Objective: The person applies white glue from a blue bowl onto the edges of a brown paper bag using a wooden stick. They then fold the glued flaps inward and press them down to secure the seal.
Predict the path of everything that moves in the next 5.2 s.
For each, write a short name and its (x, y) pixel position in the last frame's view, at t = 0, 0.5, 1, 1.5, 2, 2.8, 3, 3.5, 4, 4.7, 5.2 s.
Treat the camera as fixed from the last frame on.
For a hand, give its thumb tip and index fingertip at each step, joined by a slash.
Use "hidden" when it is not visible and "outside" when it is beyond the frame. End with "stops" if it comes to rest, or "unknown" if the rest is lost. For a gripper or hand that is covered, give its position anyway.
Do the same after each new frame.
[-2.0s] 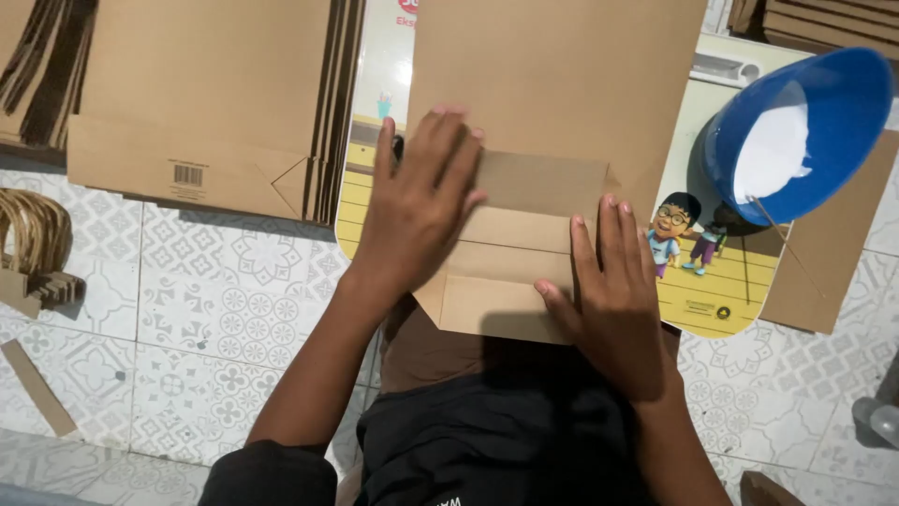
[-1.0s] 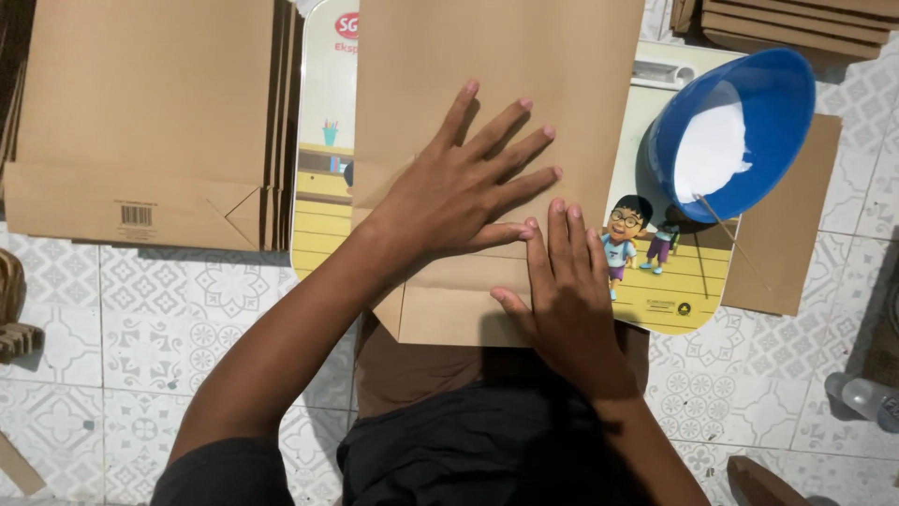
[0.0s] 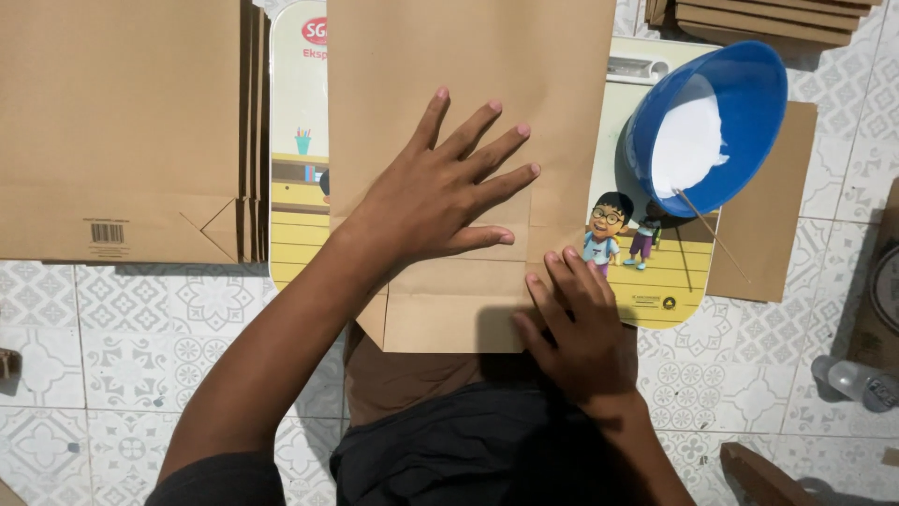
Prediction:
thin wooden glue stick: (709, 229) (709, 229) (743, 207) (734, 193) (743, 191) (763, 186) (758, 188) (754, 192) (759, 192) (756, 185) (693, 214)
right hand: (515, 314)/(532, 274) (742, 277)/(843, 240) (766, 218)/(772, 217) (742, 183)/(758, 190) (745, 178)/(759, 188) (772, 185)/(796, 186) (764, 186)/(784, 188) (770, 188)/(787, 193) (789, 201)/(799, 206) (787, 186)/(805, 188) (727, 218)/(736, 218)

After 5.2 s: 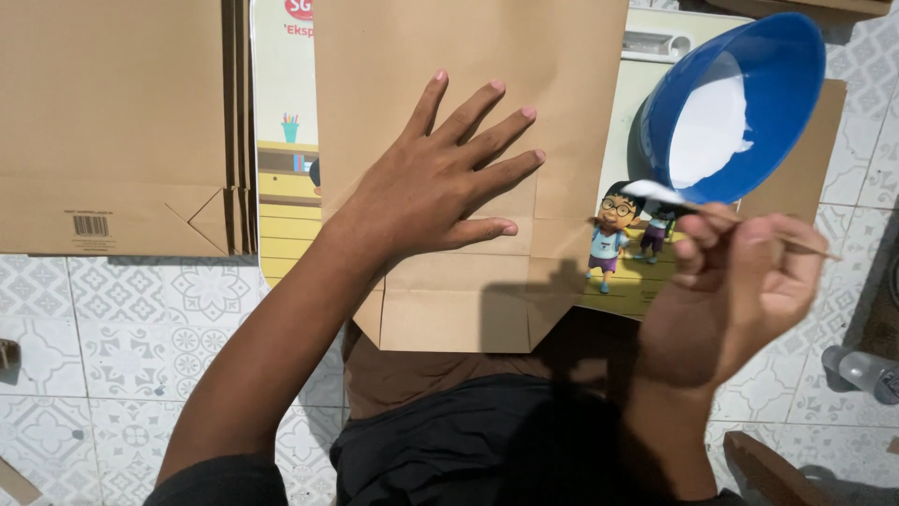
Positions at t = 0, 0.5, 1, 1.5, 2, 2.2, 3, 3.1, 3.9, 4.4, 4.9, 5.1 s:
thin wooden glue stick: (730, 221) (639, 217) (629, 214) (627, 216) (628, 218) (627, 218) (632, 224) (630, 222) (634, 233) (642, 233) (646, 240) (641, 234)
right hand: (761, 220)/(769, 217) (655, 217)/(668, 213) (644, 214)/(658, 210) (640, 215)/(655, 214) (641, 222)/(655, 218) (640, 219)/(655, 218) (643, 224)/(660, 223) (640, 225)/(656, 220) (645, 233)/(659, 234) (650, 233)/(666, 234) (657, 239)/(672, 241) (652, 236)/(664, 234)

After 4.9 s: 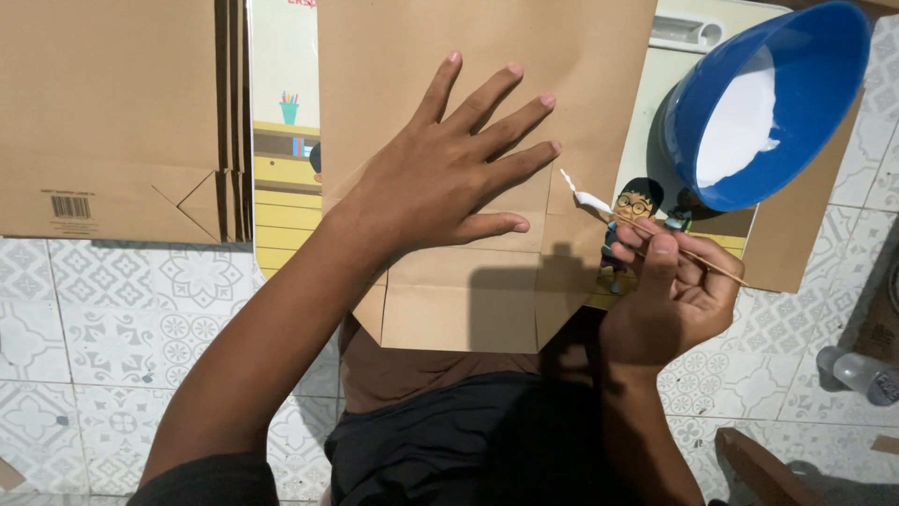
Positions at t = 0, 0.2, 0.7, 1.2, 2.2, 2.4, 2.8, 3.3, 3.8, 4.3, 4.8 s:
thin wooden glue stick: (659, 238) (654, 230) (662, 238) (665, 247) (678, 262) (692, 270) (687, 286) (654, 261) (480, 179) (463, 196) (452, 202)
left hand: (529, 225)/(549, 140) (529, 226)/(548, 142) (531, 225)/(548, 140) (531, 227)/(549, 141) (531, 227)/(549, 141) (528, 228)/(550, 142) (538, 218)/(532, 172) (382, 229)/(369, 179) (370, 233)/(348, 197) stops
right hand: (671, 237)/(685, 239) (665, 234)/(678, 231) (673, 238)/(687, 239) (678, 246)/(691, 248) (695, 270)/(709, 268) (708, 273)/(726, 277) (717, 298)/(721, 291) (686, 279)/(686, 260) (475, 181)/(498, 169) (451, 200)/(470, 189) (438, 207)/(459, 198)

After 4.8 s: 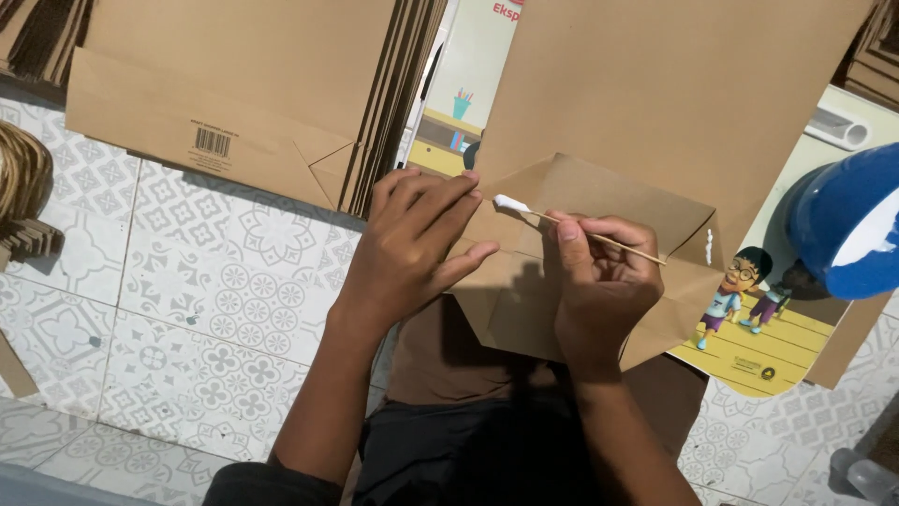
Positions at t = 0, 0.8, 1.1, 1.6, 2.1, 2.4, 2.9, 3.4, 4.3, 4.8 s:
thin wooden glue stick: (580, 229) (580, 229) (571, 226) (574, 230) (580, 230) (590, 226) (601, 225) (599, 226) (612, 235) (605, 241)
right hand: (563, 230)/(590, 227) (567, 226)/(589, 224) (556, 222)/(578, 220) (557, 227)/(578, 225) (565, 228)/(590, 227) (581, 223)/(601, 223) (591, 222)/(612, 222) (591, 222)/(611, 222) (609, 231)/(619, 228) (591, 233)/(610, 236)

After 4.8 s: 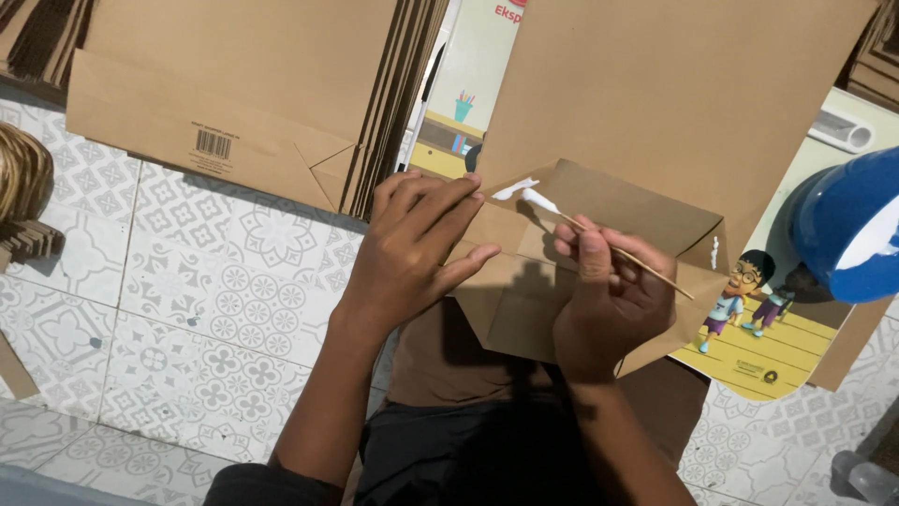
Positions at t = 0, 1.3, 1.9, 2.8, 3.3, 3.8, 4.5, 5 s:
thin wooden glue stick: (607, 243) (604, 236) (588, 242) (606, 235) (721, 319) (784, 364) (755, 306) (750, 290)
left hand: (494, 242)/(481, 195) (494, 242)/(480, 193) (493, 242)/(479, 193) (491, 243)/(477, 193) (497, 243)/(477, 192) (635, 297)/(677, 266) (639, 305)/(684, 237) (632, 308)/(674, 245)
right hand: (593, 235)/(612, 238) (589, 227)/(609, 227) (570, 231)/(589, 231) (592, 227)/(608, 225) (720, 317)/(733, 313) (786, 363)/(791, 364) (736, 288)/(750, 290) (733, 274)/(750, 277)

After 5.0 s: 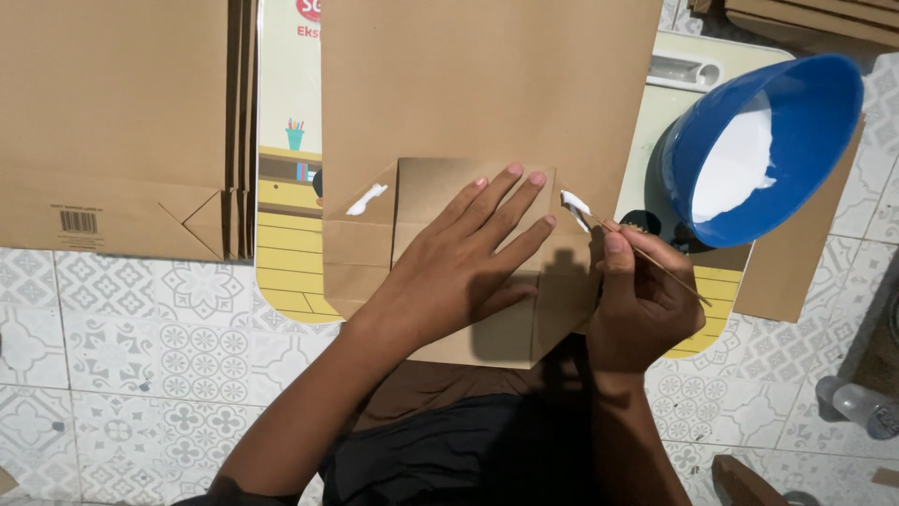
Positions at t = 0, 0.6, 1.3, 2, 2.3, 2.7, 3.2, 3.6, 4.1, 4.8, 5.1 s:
thin wooden glue stick: (636, 249) (637, 249) (640, 259) (648, 267) (647, 271) (649, 274) (654, 282) (663, 289) (652, 285) (667, 292) (657, 287)
right hand: (618, 235)/(632, 235) (621, 234)/(632, 233) (626, 247)/(635, 247) (633, 249)/(643, 250) (628, 256)/(641, 256) (629, 258)/(639, 260) (641, 268)/(649, 268) (656, 275)/(661, 275) (637, 273)/(649, 272) (656, 276)/(663, 278) (641, 272)/(655, 274)

